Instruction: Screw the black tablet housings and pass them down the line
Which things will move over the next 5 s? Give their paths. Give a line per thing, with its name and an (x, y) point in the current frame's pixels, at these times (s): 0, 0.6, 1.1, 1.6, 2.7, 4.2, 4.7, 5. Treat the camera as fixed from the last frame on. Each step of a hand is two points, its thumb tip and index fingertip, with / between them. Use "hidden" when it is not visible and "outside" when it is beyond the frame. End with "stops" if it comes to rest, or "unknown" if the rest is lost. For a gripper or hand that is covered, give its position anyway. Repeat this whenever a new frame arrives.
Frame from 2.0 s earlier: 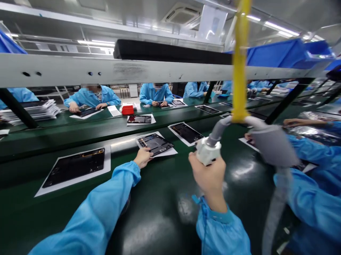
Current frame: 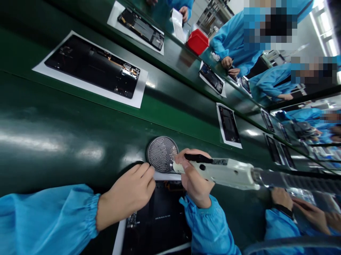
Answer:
white electric screwdriver: (217, 171) (277, 223) (238, 200) (240, 206) (230, 204) (223, 180) (221, 179) (219, 177)
left hand: (147, 181)/(150, 180) (140, 178)/(143, 179) (159, 180)/(156, 183) (160, 188)/(157, 185) (160, 193)/(160, 187) (163, 201)/(165, 186) (164, 187)/(160, 188) (163, 185)/(159, 187)
right hand: (184, 160)/(189, 152) (219, 191)/(230, 187) (194, 182)/(198, 174) (194, 186)/(199, 178) (186, 185)/(191, 181) (187, 165)/(192, 161) (185, 167)/(191, 163) (185, 165)/(190, 160)

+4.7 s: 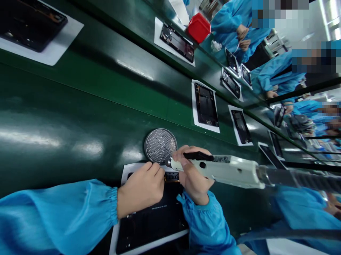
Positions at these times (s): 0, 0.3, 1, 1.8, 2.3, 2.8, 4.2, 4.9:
white electric screwdriver: (217, 169) (215, 168) (224, 172) (224, 193) (217, 189) hidden (207, 128) (314, 185)
black tablet housing on white sheet: (152, 211) (151, 209) (150, 206) (152, 206) (152, 206) (151, 201) hidden hidden
left hand: (161, 178)/(158, 180) (160, 177)/(157, 179) (160, 173)/(155, 179) (152, 190)/(156, 175) (154, 192)/(156, 175) (144, 167)/(144, 165) unknown
right hand: (182, 158)/(188, 154) (182, 156)/(187, 151) (187, 160)/(190, 152) (182, 177)/(187, 170) (179, 175)/(183, 169) unknown

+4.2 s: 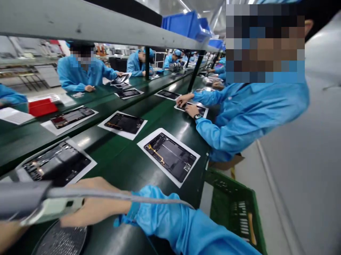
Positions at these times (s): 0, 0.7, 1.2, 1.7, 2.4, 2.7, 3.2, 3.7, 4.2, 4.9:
white electric screwdriver: (53, 208) (111, 169) (161, 136) (79, 205) (54, 241) (57, 238) (62, 235) outside outside outside
black tablet housing on white sheet: (56, 163) (56, 163) (125, 223) outside outside outside outside outside outside outside

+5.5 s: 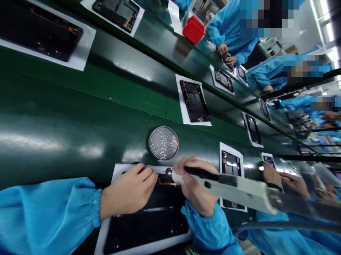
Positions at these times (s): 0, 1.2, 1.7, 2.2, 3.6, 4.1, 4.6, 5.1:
white electric screwdriver: (226, 187) (218, 150) (216, 189) (212, 188) (253, 146) (245, 144) (279, 169) outside
black tablet housing on white sheet: (147, 211) (147, 210) (146, 212) (146, 212) (90, 56) (65, 38) stops
black tablet housing on white sheet: (194, 101) (194, 101) (194, 101) (194, 101) (194, 101) (186, 83) (200, 89) outside
left hand: (153, 185)/(153, 180) (156, 190)/(156, 180) (155, 188)/(154, 181) (154, 188)/(153, 181) (100, 35)/(95, 25) (143, 104)/(140, 101) (164, 85)/(159, 85) (128, 193)/(134, 185)
right hand: (184, 172)/(189, 165) (188, 142)/(195, 136) (175, 179)/(179, 170) (173, 177)/(177, 168) (236, 135)/(234, 135) (227, 137)/(228, 129) unknown

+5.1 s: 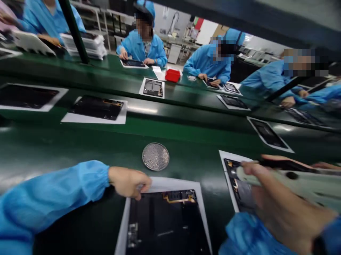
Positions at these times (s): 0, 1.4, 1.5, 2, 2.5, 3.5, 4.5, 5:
white electric screwdriver: (298, 186) (188, 156) (188, 156) (188, 156) (188, 156) (205, 162) (192, 181) (190, 189)
black tablet housing on white sheet: (166, 223) (144, 206) (144, 207) (144, 207) (144, 207) (149, 213) (145, 212) (145, 212)
left hand: (136, 201)/(141, 193) (143, 189)/(146, 189) (143, 188)/(146, 189) (144, 189)/(146, 189) (144, 189)/(145, 189) (155, 187)/(156, 187) (155, 193)/(153, 194) (154, 194)/(154, 193)
right hand: (249, 168)/(267, 163) (167, 157)/(169, 153) (167, 157)/(170, 153) (168, 157)/(169, 153) (168, 157)/(170, 153) (184, 162)/(186, 153) (166, 178)/(169, 171) (164, 183)/(164, 177)

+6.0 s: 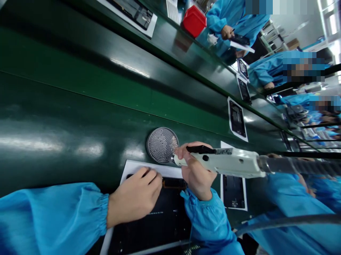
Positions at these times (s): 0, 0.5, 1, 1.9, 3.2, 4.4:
white electric screwdriver: (221, 161) (224, 164) (229, 201) hidden outside outside
black tablet housing on white sheet: (151, 215) (151, 216) (147, 219) (156, 236) hidden hidden
left hand: (157, 190)/(161, 180) (157, 189)/(160, 180) (157, 187)/(156, 180) (149, 178)/(154, 173) (194, 165)/(197, 162) (216, 199)/(214, 195)
right hand: (185, 153)/(191, 148) (188, 155)/(195, 149) (183, 185)/(188, 177) unknown

